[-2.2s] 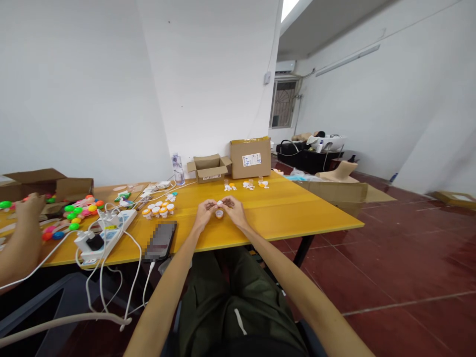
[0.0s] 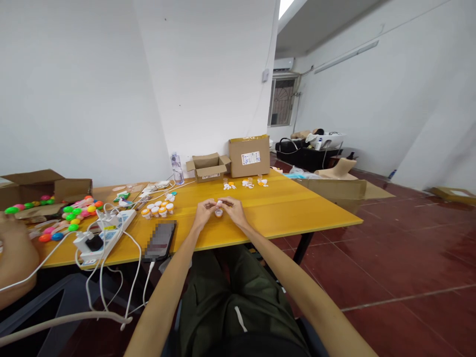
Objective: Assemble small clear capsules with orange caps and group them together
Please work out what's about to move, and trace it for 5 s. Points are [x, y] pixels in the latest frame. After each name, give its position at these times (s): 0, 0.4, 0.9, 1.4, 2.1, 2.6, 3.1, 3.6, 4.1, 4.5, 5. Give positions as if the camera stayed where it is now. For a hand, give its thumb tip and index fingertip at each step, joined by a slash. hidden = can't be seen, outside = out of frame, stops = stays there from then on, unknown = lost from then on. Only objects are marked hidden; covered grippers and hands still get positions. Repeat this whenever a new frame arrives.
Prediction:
left hand: [222, 206]/[217, 207] [222, 207]/[217, 207] [223, 207]/[219, 207] [222, 207]/[218, 207] [220, 206]/[217, 204] [223, 215]/[220, 208] stops

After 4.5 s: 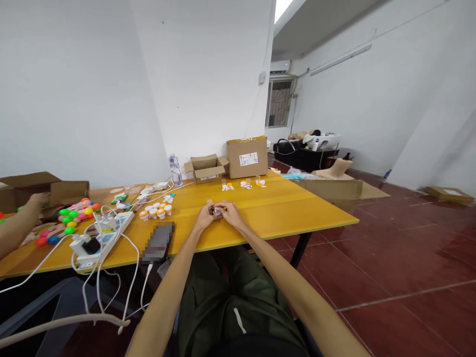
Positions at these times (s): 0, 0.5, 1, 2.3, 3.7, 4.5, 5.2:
left hand: [225, 217]/[219, 210] [224, 217]/[219, 210] [224, 217]/[220, 210] [221, 217]/[219, 210] [212, 214]/[210, 208] [221, 218]/[218, 210] [220, 217]/[214, 213]
right hand: [216, 208]/[209, 210] [215, 209]/[211, 210] [215, 209]/[212, 212] [214, 209]/[211, 210] [214, 207]/[209, 204] [220, 204]/[218, 201] [222, 204]/[221, 200]

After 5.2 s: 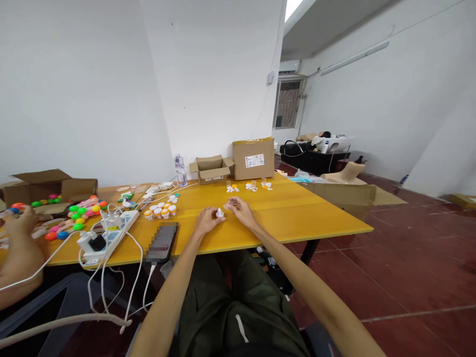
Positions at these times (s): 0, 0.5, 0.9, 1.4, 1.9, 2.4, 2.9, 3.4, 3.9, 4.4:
left hand: [224, 219]/[218, 215] [224, 218]/[222, 216] [224, 217]/[222, 211] [225, 215]/[225, 211] [224, 214]/[224, 208] [224, 211]/[222, 211] [224, 211]/[222, 212] [223, 208]/[222, 213] [224, 211]/[222, 211] [223, 213]/[221, 209]
right hand: [226, 206]/[225, 202] [222, 213]/[219, 208] [223, 212]/[224, 208] [223, 213]/[224, 208] [223, 214]/[223, 210] [223, 215]/[224, 210] [222, 213]/[224, 212] [222, 214]/[223, 212] [223, 210]/[224, 215] [222, 210]/[225, 216]

